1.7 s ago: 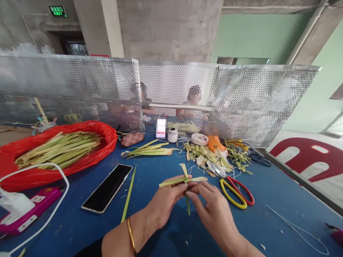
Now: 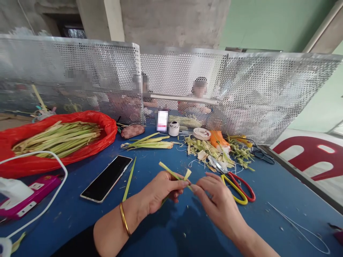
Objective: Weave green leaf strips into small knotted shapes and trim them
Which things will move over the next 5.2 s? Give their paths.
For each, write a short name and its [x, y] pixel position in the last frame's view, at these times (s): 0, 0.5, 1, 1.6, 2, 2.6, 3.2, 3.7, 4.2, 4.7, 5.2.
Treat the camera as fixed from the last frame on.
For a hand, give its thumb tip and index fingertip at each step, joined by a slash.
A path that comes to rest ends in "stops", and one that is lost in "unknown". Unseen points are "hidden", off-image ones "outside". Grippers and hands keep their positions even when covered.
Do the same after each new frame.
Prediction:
knotted green leaf strips: [184, 181] [193, 205] [194, 202] [185, 180] [184, 178] [191, 193] [182, 176] [183, 178] [192, 192] [192, 196] [189, 187]
left hand: [193, 185]/[190, 188] [205, 204]/[196, 216] [202, 196]/[200, 211] [189, 180]/[190, 178] [186, 173]/[189, 177] [197, 192]/[197, 195] [189, 178]/[188, 172] [189, 180]/[187, 175] [192, 199]/[196, 207] [196, 199]/[203, 204] [193, 181]/[197, 185]
right hand: [195, 183]/[198, 194] [189, 186]/[195, 195] [196, 180]/[194, 183] [190, 186]/[197, 203] [189, 185]/[193, 200] [193, 179]/[198, 191] [190, 185]/[190, 193] [184, 190]/[190, 206] [192, 184]/[190, 184] [192, 184]/[198, 192] [203, 174]/[201, 179]

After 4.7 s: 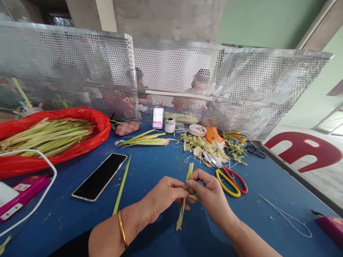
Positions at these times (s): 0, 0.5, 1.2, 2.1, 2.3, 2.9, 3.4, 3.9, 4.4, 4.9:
knotted green leaf strips: [187, 191] [184, 182] [180, 178] [186, 188] [186, 185] [175, 185] [173, 179] [176, 183] [183, 184] [184, 182]
left hand: [191, 194]/[198, 199] [188, 177]/[192, 180] [187, 179]/[184, 173] [194, 193]/[195, 204] [195, 192]/[195, 203] [184, 176]/[185, 180] [176, 168]/[179, 167] unknown
right hand: [187, 180]/[193, 188] [198, 169]/[196, 174] [190, 171]/[187, 179] [185, 182]/[188, 188] [184, 182]/[188, 188] [183, 195]/[174, 194] [185, 187]/[180, 189] [181, 193]/[175, 199] [186, 176]/[189, 183] [189, 176]/[190, 182]

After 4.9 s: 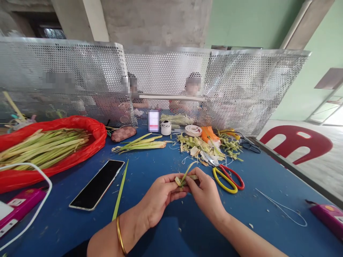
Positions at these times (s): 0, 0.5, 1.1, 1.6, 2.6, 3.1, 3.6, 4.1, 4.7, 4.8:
knotted green leaf strips: [181, 183] [171, 174] [173, 180] [182, 185] [177, 178] [181, 179] stops
left hand: [185, 182]/[190, 177] [175, 173]/[176, 169] [179, 179]/[179, 176] [187, 187]/[188, 195] [181, 177]/[182, 174] [184, 180]/[187, 182] [182, 183]/[186, 181] [183, 184]/[187, 183] [182, 185]/[187, 186] [181, 185]/[186, 187]
right hand: [186, 176]/[188, 183] [188, 176]/[184, 166] [181, 190]/[173, 192] [186, 178]/[186, 185] [185, 176]/[186, 180] [188, 171]/[188, 179] [183, 179]/[185, 184] [183, 180]/[185, 185] [182, 179]/[184, 179] [182, 180]/[182, 177]

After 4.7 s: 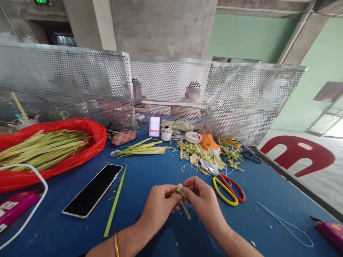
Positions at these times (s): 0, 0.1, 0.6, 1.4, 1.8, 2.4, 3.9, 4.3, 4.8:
knotted green leaf strips: [181, 191] [180, 189] [183, 203] [190, 214] [186, 204] [182, 198] [173, 183] [174, 184] [175, 185]
left hand: [182, 195]/[186, 195] [181, 195]/[185, 197] [180, 205]/[185, 214] [196, 221]/[188, 231] [192, 205]/[191, 214] [185, 200]/[189, 205] [178, 178]/[178, 190] [179, 180]/[178, 191] [180, 185]/[180, 186]
right hand: [182, 187]/[184, 188] [182, 189]/[182, 185] [182, 191]/[185, 198] [181, 191]/[184, 199] [183, 182]/[185, 191] [184, 180]/[188, 189] [166, 209]/[171, 220] [180, 185]/[183, 196] [179, 192]/[185, 206]

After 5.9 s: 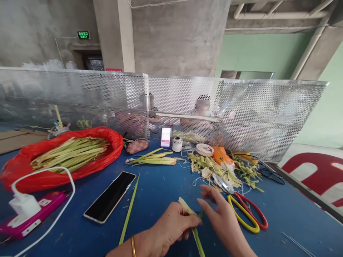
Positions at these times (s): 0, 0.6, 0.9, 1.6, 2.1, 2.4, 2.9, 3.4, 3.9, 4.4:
knotted green leaf strips: [195, 217] [198, 225] [196, 227] [189, 205] [195, 216] [185, 195] [189, 202] [193, 200] [191, 201] [190, 197]
left hand: [205, 220]/[200, 229] [208, 231]/[198, 245] [205, 233]/[199, 244] [194, 195]/[196, 207] [201, 208]/[202, 216] [188, 187]/[192, 190] [195, 195]/[196, 199] [199, 201]/[199, 194] [197, 199]/[195, 197] [192, 191]/[193, 191]
right hand: [198, 198]/[197, 196] [195, 206]/[199, 216] [192, 208]/[196, 217] [204, 189]/[204, 194] [201, 193]/[202, 200] [196, 202]/[197, 209] [184, 210]/[182, 220] [189, 209]/[192, 223] [185, 214]/[191, 229] [198, 205]/[199, 205]

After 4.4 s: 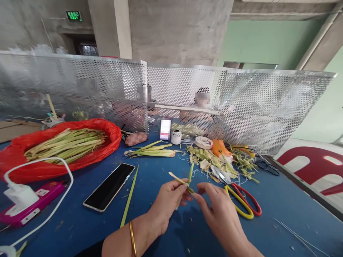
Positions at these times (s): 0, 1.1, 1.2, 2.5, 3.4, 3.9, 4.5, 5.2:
knotted green leaf strips: [188, 187] [193, 193] [193, 195] [193, 210] [186, 188] [190, 190] [185, 184] [188, 192]
left hand: [190, 181]/[191, 182] [191, 189]/[196, 188] [192, 191]/[197, 191] [200, 206]/[201, 214] [187, 181]/[192, 183] [195, 190]/[194, 185] [189, 181]/[190, 179] [190, 192]/[193, 196]
right hand: [196, 194]/[197, 194] [199, 184]/[198, 196] [199, 185]/[199, 192] [197, 189]/[194, 189] [202, 198]/[199, 201] [187, 199]/[189, 214] [192, 202]/[190, 209] [191, 204]/[193, 219]

